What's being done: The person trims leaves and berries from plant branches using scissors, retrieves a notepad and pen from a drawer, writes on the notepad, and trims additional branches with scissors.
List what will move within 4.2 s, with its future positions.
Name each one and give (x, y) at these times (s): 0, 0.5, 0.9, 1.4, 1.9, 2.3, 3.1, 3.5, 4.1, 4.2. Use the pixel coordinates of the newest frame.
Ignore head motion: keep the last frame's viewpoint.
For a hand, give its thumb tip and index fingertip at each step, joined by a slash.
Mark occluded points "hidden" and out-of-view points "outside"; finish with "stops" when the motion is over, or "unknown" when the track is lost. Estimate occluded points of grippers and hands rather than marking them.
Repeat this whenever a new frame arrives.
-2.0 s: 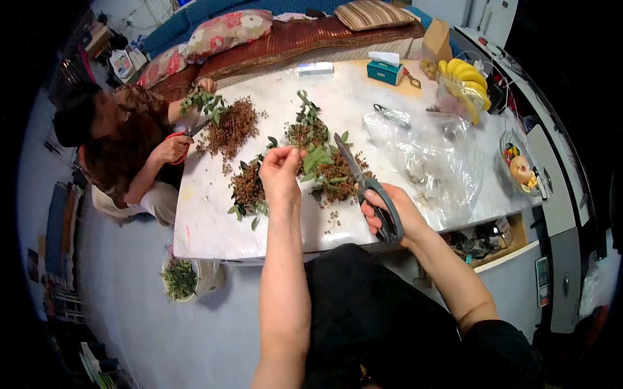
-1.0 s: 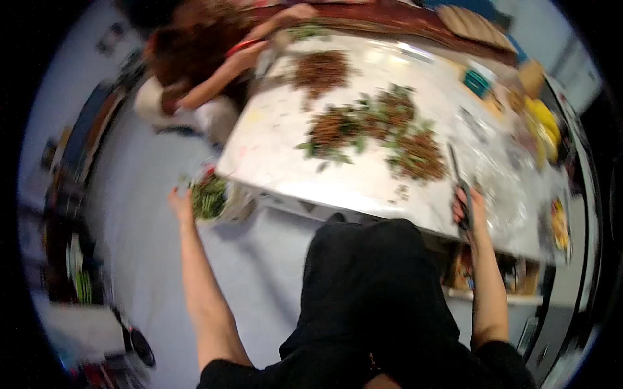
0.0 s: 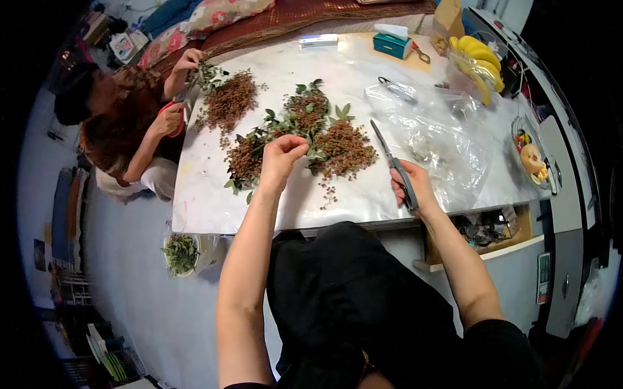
gray-handled scissors: (395, 165) (394, 164) (392, 162) (394, 162) (394, 162) (394, 162) (337, 188) (334, 186) (327, 181) (329, 181)
small green leaf cutting: (313, 149) (170, 211) hidden hidden hidden hidden (226, 287) stops
large leafy berry branch: (275, 126) (275, 126) (275, 126) (275, 126) (280, 133) (278, 127) (306, 121) stops
left hand: (306, 146)/(306, 144) (172, 206)/(171, 202) (184, 183)/(180, 178) (253, 132)/(257, 126) (258, 131)/(256, 128) (255, 118)/(253, 115) (286, 128)/(282, 124) stops
right hand: (391, 171)/(387, 165) (391, 169)/(388, 170) (391, 168)/(390, 169) (392, 169)/(388, 166) (392, 170)/(389, 166) (392, 170)/(389, 165) (341, 206)/(331, 190) (332, 202)/(328, 188) (328, 192)/(320, 189) (329, 191)/(322, 188)

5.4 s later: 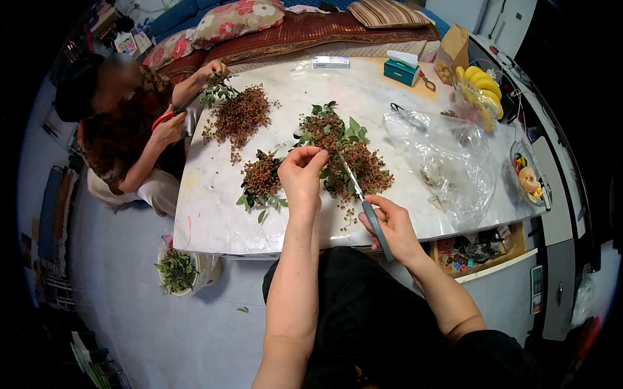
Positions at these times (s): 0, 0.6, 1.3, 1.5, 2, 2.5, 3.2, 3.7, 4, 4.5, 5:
large leafy berry branch: (337, 151) (330, 146) (329, 146) (331, 145) (335, 149) (332, 143) (327, 142) (322, 140) (323, 137) (330, 134) (323, 137)
left hand: (324, 152)/(319, 149) (310, 148)/(305, 145) (310, 148)/(305, 147) (315, 149)/(310, 148) (321, 151)/(318, 148) (315, 151)/(312, 150) (311, 149)/(307, 148) (314, 149)/(312, 148) (323, 154)/(322, 151) (327, 153)/(324, 153) (321, 150)/(315, 153)
right hand: (361, 216)/(362, 203) (366, 215)/(357, 207) (365, 216)/(353, 215) (367, 206)/(352, 210) (373, 196)/(356, 203) (369, 200)/(356, 201) (362, 207)/(352, 208) (366, 211)/(353, 211) (362, 205)/(350, 206) (374, 195)/(356, 198) (366, 221)/(356, 220)

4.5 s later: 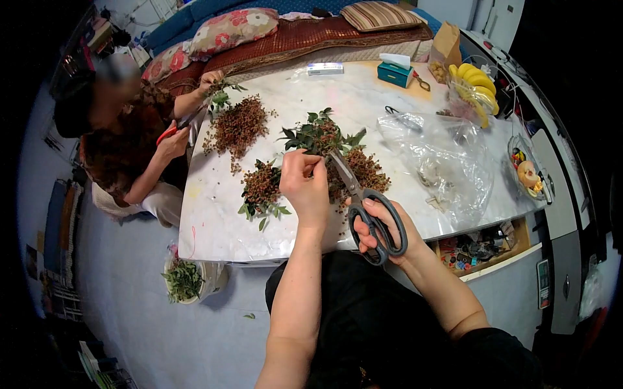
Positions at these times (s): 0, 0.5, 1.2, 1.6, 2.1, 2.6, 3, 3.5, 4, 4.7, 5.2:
gray-handled scissors: (360, 197) (356, 216) (367, 201) (371, 201) (372, 198) (378, 194) (386, 191) (378, 203) (379, 203) stops
large leafy berry branch: (322, 142) (316, 145) (320, 137) (321, 138) (325, 139) (319, 150) (318, 153) (320, 156) (317, 157) (320, 159) (322, 161)
left hand: (320, 160)/(317, 160) (314, 158)/(309, 161) (312, 161)/(307, 166) (307, 165)/(305, 165) (312, 165)/(309, 166) (314, 161)/(303, 165) (307, 161)/(297, 161) (309, 164)/(299, 164) (310, 163)/(298, 162) (313, 169)/(301, 165) (313, 170)/(303, 164)
right hand: (367, 199)/(349, 203) (360, 225)/(351, 224) (371, 213)/(360, 210) (375, 211)/(364, 209) (372, 209)/(365, 209) (376, 206)/(370, 202) (385, 203)/(381, 195) (383, 217)/(371, 211) (382, 214)/(373, 209) (385, 216)/(378, 208) (386, 215)/(380, 210)

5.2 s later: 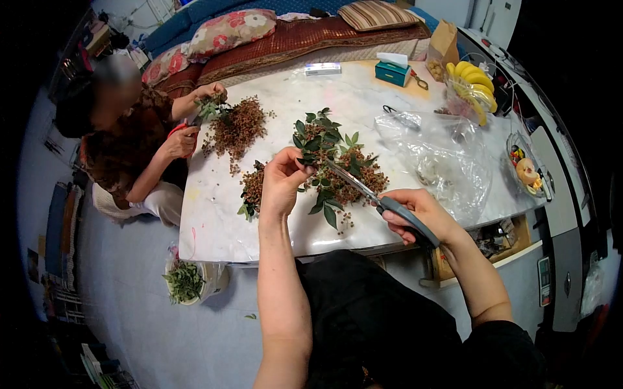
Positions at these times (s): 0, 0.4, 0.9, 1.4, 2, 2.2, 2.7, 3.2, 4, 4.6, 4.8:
gray-handled scissors: (380, 202) (378, 203) (390, 187) (379, 198) (397, 191) (398, 194) (391, 194) (392, 191) (393, 191) (397, 193) (383, 203)
large leafy berry branch: (319, 160) (318, 161) (291, 158) (281, 157) (151, 256) hidden hidden hidden hidden hidden hidden
small berry sprig: hidden hidden hidden hidden hidden hidden hidden (305, 160) (315, 156) (309, 143) (310, 150)
left hand: (311, 169)/(301, 164) (314, 169)/(305, 162) (300, 160)/(290, 156) (288, 165)/(280, 161) (150, 264)/(143, 259) (168, 280)/(159, 280) (239, 180)/(238, 177) (292, 146)/(290, 144) (298, 146)/(291, 145) (281, 138)/(278, 135) (283, 148)/(278, 146)
right hand: (383, 214)/(377, 209) (381, 216)/(375, 206) (388, 197)/(384, 194) (382, 208)/(387, 193) (398, 194)/(395, 187) (395, 196)/(395, 188) (386, 201)/(387, 193) (389, 200)/(390, 191) (391, 200)/(390, 192) (393, 201)/(393, 191) (383, 217)/(377, 202)

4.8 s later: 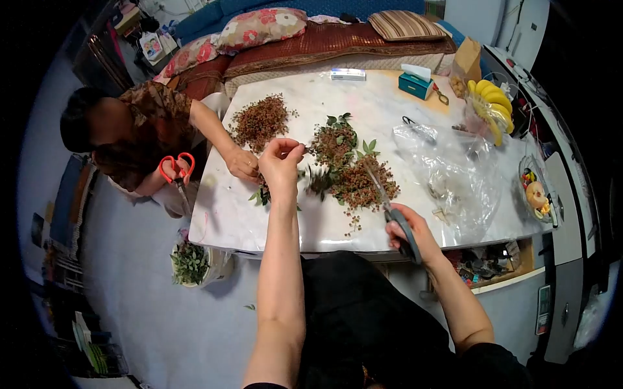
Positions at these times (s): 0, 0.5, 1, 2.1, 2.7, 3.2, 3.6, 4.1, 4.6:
gray-handled scissors: (390, 210) (363, 215) (369, 212) (375, 209) (378, 210) (379, 208) (377, 207) (380, 205) (386, 204)
small berry sprig: (327, 152) (330, 158) (335, 159) (339, 164) (342, 164) (345, 164) (344, 163) (346, 161) (326, 154)
left hand: (301, 147)/(297, 145) (311, 154)/(304, 148) (322, 155)/(315, 151) (330, 158)/(324, 155) (329, 161)/(328, 156) (336, 161)/(331, 157) (332, 159)/(328, 157) (337, 161)/(331, 157) (320, 156)/(315, 156)
right hand: (389, 223)/(386, 208) (361, 229)/(357, 215) (368, 225)/(364, 210) (372, 224)/(370, 206) (378, 223)/(374, 210) (379, 220)/(372, 210) (376, 222)/(373, 208) (378, 218)/(374, 210) (388, 215)/(378, 208)

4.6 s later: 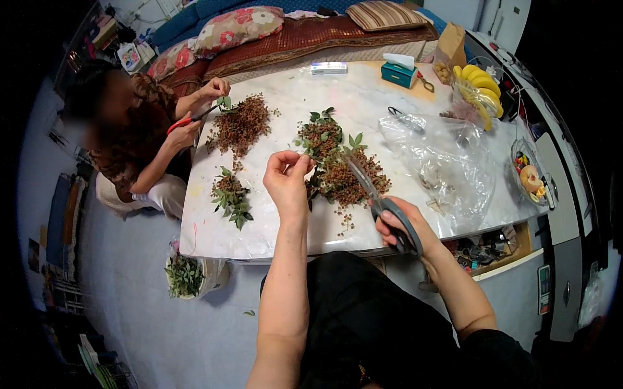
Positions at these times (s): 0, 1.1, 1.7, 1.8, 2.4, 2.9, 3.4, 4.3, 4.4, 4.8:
gray-handled scissors: (379, 201) (374, 197) (403, 193) (403, 193) (401, 193) (400, 194) (401, 193) (359, 215) (364, 210) (369, 209)
small berry sprig: (311, 154) (319, 175) (277, 182) (279, 181) hidden hidden hidden hidden hidden hidden
dark-leaved berry branch: (315, 186) (315, 186) (315, 186) (315, 186) (302, 192) (298, 181) (292, 175) (316, 161) (319, 160) (335, 154)
left hand: (304, 156)/(299, 157) (312, 158)/(305, 158) (266, 184)/(269, 175) (269, 189)/(273, 180) (290, 191)/(288, 183) (278, 177)/(276, 174) (272, 168)/(272, 168) (296, 157)/(296, 156) (300, 158)/(299, 157) (309, 164)/(307, 162)
right hand: (382, 213)/(370, 205) (372, 206)/(366, 204) (398, 200)/(399, 194) (399, 199)/(400, 194) (396, 200)/(398, 195) (396, 201)/(398, 195) (397, 202)/(398, 193) (362, 227)/(350, 221) (367, 222)/(355, 216) (371, 223)/(361, 215)

